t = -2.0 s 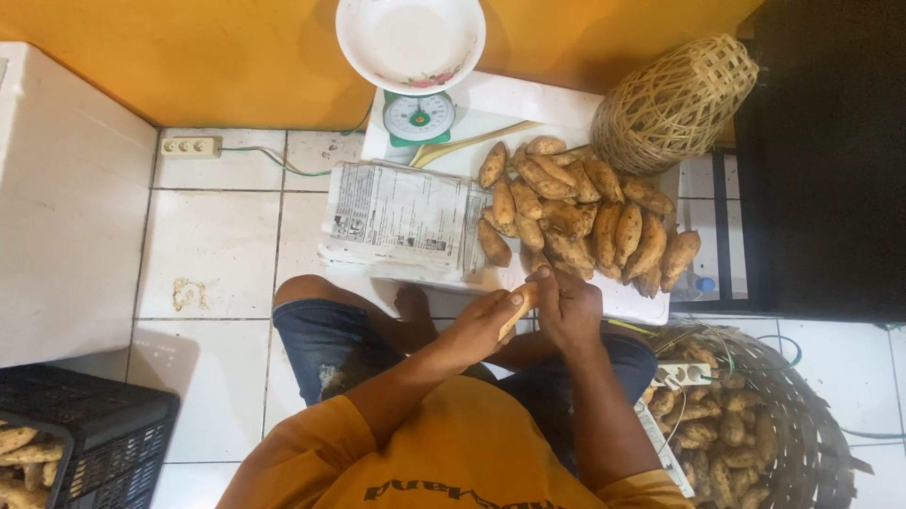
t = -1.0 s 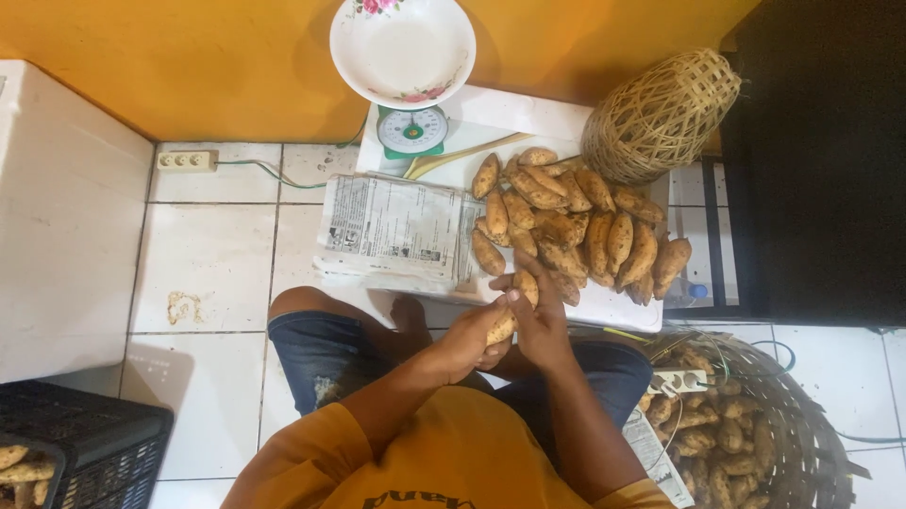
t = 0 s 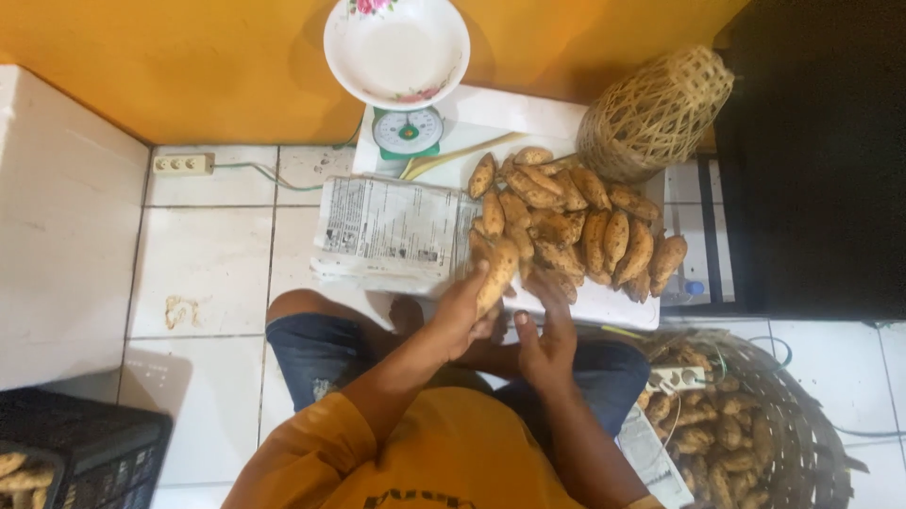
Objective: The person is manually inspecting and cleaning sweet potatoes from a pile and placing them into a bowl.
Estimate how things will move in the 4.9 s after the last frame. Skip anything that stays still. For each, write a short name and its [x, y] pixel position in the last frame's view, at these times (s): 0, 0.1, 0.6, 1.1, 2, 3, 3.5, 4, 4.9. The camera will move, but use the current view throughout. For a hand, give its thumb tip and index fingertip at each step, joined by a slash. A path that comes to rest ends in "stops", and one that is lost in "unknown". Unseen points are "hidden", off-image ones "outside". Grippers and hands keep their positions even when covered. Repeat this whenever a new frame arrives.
curved sweet potato: [498, 274] [510, 281] [509, 293] [513, 287] [486, 279] [492, 287] [497, 289] [488, 295] [509, 281]
left hand: [482, 260]/[505, 291] [498, 267]/[510, 301] [502, 272]/[512, 299] [516, 307]/[510, 276] [466, 258]/[475, 254] [462, 254]/[471, 255] [484, 271]/[482, 247] [470, 253]/[482, 245] [506, 279]/[492, 245]
right hand: [521, 313]/[529, 282] [537, 298]/[559, 253] [517, 289]/[525, 263] [545, 272]/[534, 260] [561, 302]/[590, 264] [504, 325]/[522, 293] [504, 324]/[522, 297] [492, 334]/[513, 303] [527, 305]/[551, 273]

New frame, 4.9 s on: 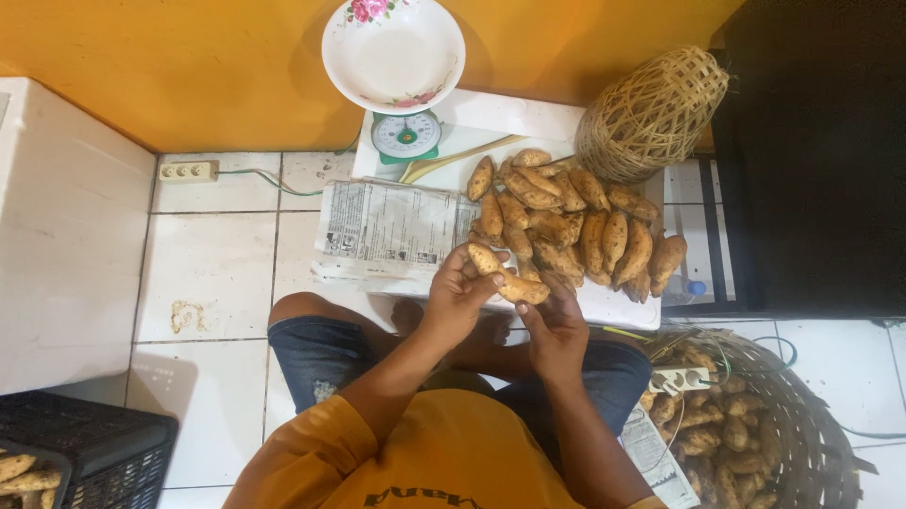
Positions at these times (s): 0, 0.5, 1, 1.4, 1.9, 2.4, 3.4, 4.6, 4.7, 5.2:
curved sweet potato: [505, 280] [503, 277] [504, 290] [507, 288] [520, 290] [531, 295] hidden [524, 313] [522, 318] [530, 322]
left hand: [502, 278]/[488, 243] [500, 280]/[480, 247] [515, 300]/[498, 273] [511, 298]/[493, 280] [502, 293]/[516, 285] [519, 326]/[518, 297] [516, 288]/[531, 294] [516, 304]/[523, 302] [518, 306]/[530, 316] [532, 334]/[528, 330]
right hand: [524, 303]/[548, 271] [519, 305]/[544, 277] [538, 274]/[538, 284] [529, 286]/[534, 276] [534, 277]/[549, 255] [554, 275]/[549, 279] [528, 282]/[530, 239] [554, 291]/[553, 290] [538, 294]/[540, 294] [569, 282]/[540, 300]

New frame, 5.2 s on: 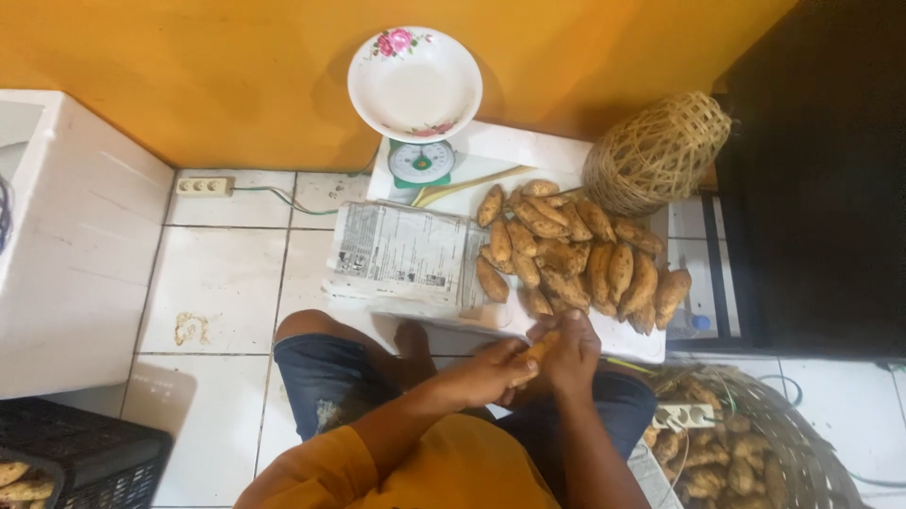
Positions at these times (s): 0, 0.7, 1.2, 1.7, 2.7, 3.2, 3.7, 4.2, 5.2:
curved sweet potato: [538, 349] [436, 161] [396, 76] [393, 71] [393, 86] stops
plump tapered sweet potato: [500, 240] [500, 240] [500, 240] [500, 240] [500, 240] [502, 242] [485, 245] [463, 266] [506, 347]
left hand: [540, 360]/[535, 357] [433, 185]/[427, 170] [388, 91]/[377, 78] [383, 84]/[370, 74] [460, 155]/[453, 133] [513, 263]/[507, 224] [488, 256]/[481, 228] [464, 269]/[458, 267] [496, 332]/[507, 359]
right hand: [578, 311]/[548, 327] [642, 359]/[657, 350] [628, 371]/[647, 364] [627, 372]/[648, 366] [626, 369]/[641, 367] [625, 369]/[644, 367] [625, 370]/[639, 366] [620, 370]/[633, 366] [532, 301]/[510, 320]

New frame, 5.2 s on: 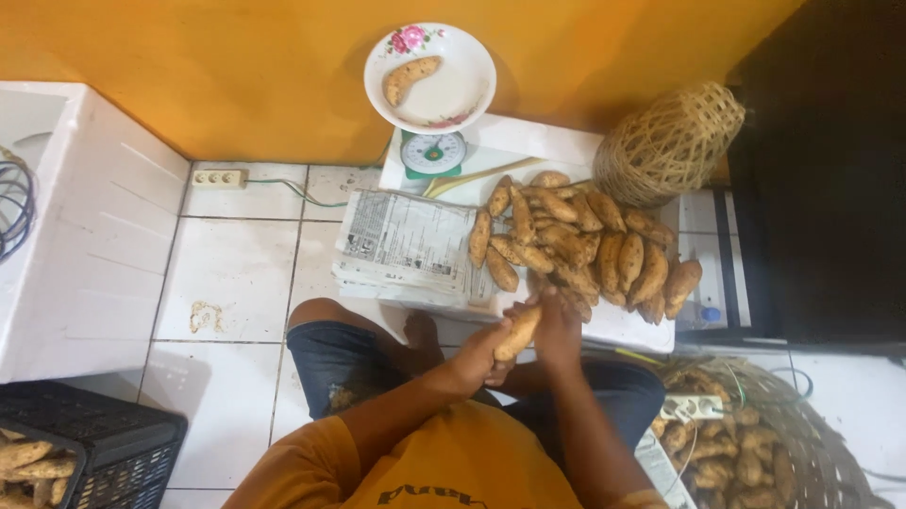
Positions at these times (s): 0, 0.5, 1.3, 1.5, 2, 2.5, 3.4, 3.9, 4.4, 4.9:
plump tapered sweet potato: [518, 332] [517, 325] [529, 335] [531, 339] [506, 337] [512, 316] [503, 320] [523, 331] [518, 330] [506, 306]
left hand: [508, 318]/[518, 344] [514, 301]/[525, 325] [528, 308]/[542, 328] [534, 318]/[541, 341] [509, 292]/[525, 320] [500, 284]/[517, 314] [508, 273]/[522, 297] [520, 295]/[537, 324] [519, 300]/[530, 328] [501, 273]/[528, 292]
right hand: [544, 286]/[522, 305] [536, 282]/[520, 282] [531, 306]/[535, 301] [548, 276]/[526, 302] [510, 322]/[510, 281] [532, 321]/[554, 284] [497, 335]/[509, 289] [527, 315]/[541, 278] [554, 289]/[548, 265] [532, 371]/[513, 378]

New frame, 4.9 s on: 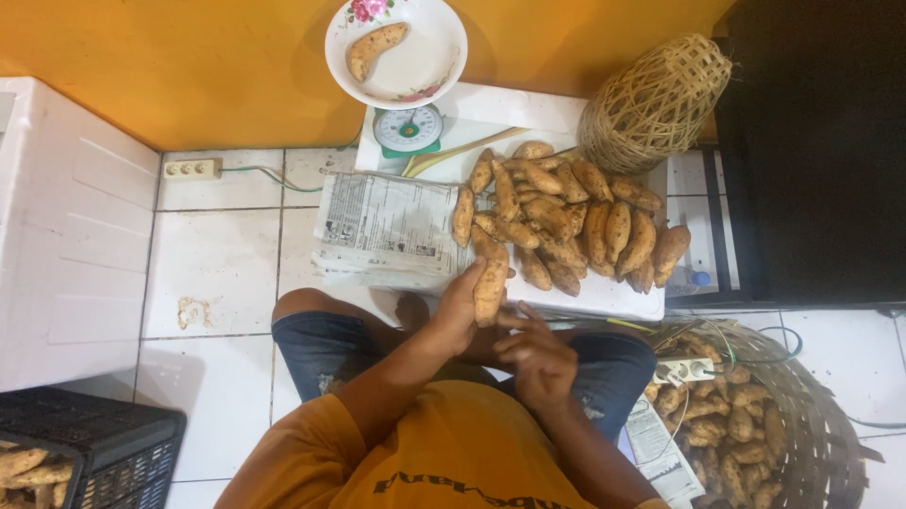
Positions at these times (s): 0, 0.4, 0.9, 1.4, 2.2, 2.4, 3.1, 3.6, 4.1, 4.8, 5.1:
plump tapered sweet potato: [490, 286] [507, 325] [509, 310] [515, 304] [511, 292] [516, 303] [524, 300] [527, 301] [525, 298] [512, 283] [516, 308]
left hand: [482, 253]/[512, 271] [511, 292]/[523, 315] [521, 297]/[526, 291] [506, 278]/[504, 277] [499, 256]/[521, 265] [485, 252]/[524, 258] [508, 299]/[518, 290] [516, 298]/[520, 293] [511, 290]/[520, 307] [489, 269]/[508, 300] [516, 290]/[530, 302]
right hand: [516, 353]/[498, 360] [533, 281]/[527, 280] [537, 291]/[526, 282] [518, 316]/[531, 290] [498, 310]/[519, 263] [500, 301]/[519, 257] [544, 260]/[544, 269] [541, 264]/[542, 273] [554, 255]/[534, 263] [522, 289]/[563, 240] [537, 257]/[520, 274]

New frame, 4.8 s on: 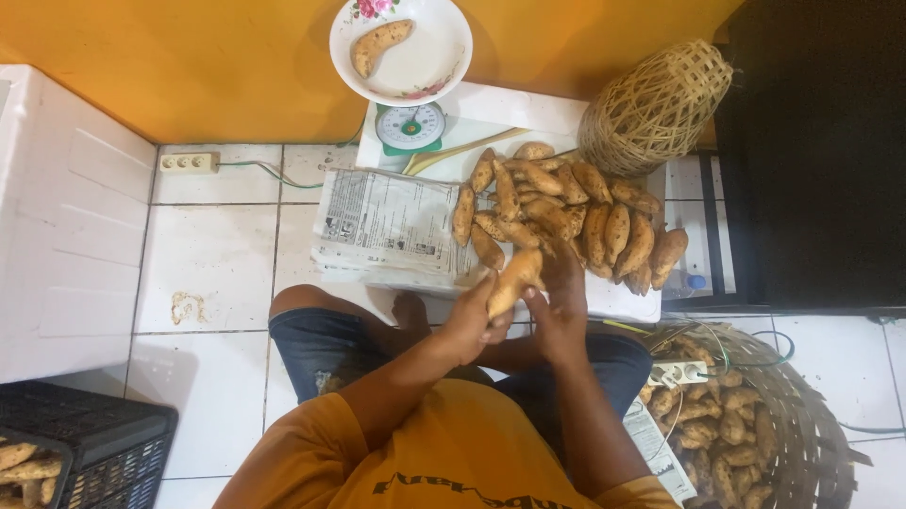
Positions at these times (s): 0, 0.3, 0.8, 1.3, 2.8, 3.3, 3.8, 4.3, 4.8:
plump tapered sweet potato: [514, 281] [517, 306] [499, 303] [514, 290] [516, 307] [511, 300] [505, 293] [516, 316] [492, 274]
left hand: [491, 267]/[509, 298] [518, 288]/[531, 300] [500, 265]/[520, 288] [498, 266]/[517, 296] [515, 288]/[529, 300] [509, 265]/[521, 291] [497, 262]/[513, 290] [524, 289]/[532, 300] [476, 261]/[505, 271]
right hand: [524, 288]/[566, 239] [539, 256]/[522, 273] [501, 299]/[506, 255] [526, 286]/[553, 244] [525, 277]/[526, 270] [501, 297]/[498, 257] [517, 304]/[543, 260] [542, 260]/[523, 276] [487, 342]/[474, 310]

